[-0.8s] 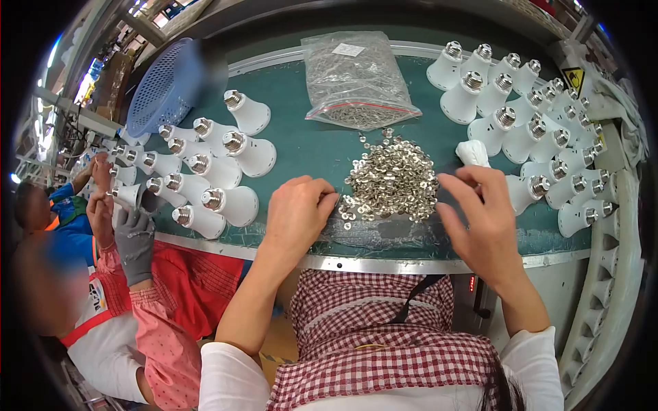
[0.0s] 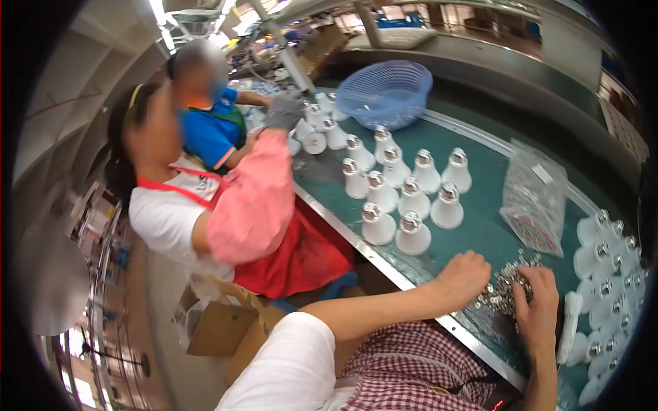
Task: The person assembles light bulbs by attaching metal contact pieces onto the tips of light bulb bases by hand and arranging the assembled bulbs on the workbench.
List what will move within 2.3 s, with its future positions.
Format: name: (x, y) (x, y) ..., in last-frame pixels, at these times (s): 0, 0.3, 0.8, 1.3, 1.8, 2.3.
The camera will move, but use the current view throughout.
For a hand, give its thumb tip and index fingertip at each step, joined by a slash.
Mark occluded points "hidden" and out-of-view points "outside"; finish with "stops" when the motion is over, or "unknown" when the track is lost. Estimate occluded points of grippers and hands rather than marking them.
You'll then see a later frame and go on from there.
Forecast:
small metal contact piece: hidden (506, 276) (516, 275) (520, 273) (517, 277) hidden
left hand: (476, 280)/(476, 275) (493, 283)/(493, 278) (508, 282)/(507, 277) (511, 284)/(511, 278) (508, 285)/(508, 279) (493, 281)/(492, 272)
right hand: (520, 286)/(524, 270) (508, 284)/(509, 282) (517, 281)/(518, 284) (522, 276)/(522, 283) (518, 279)/(518, 284) (534, 276)/(532, 288)

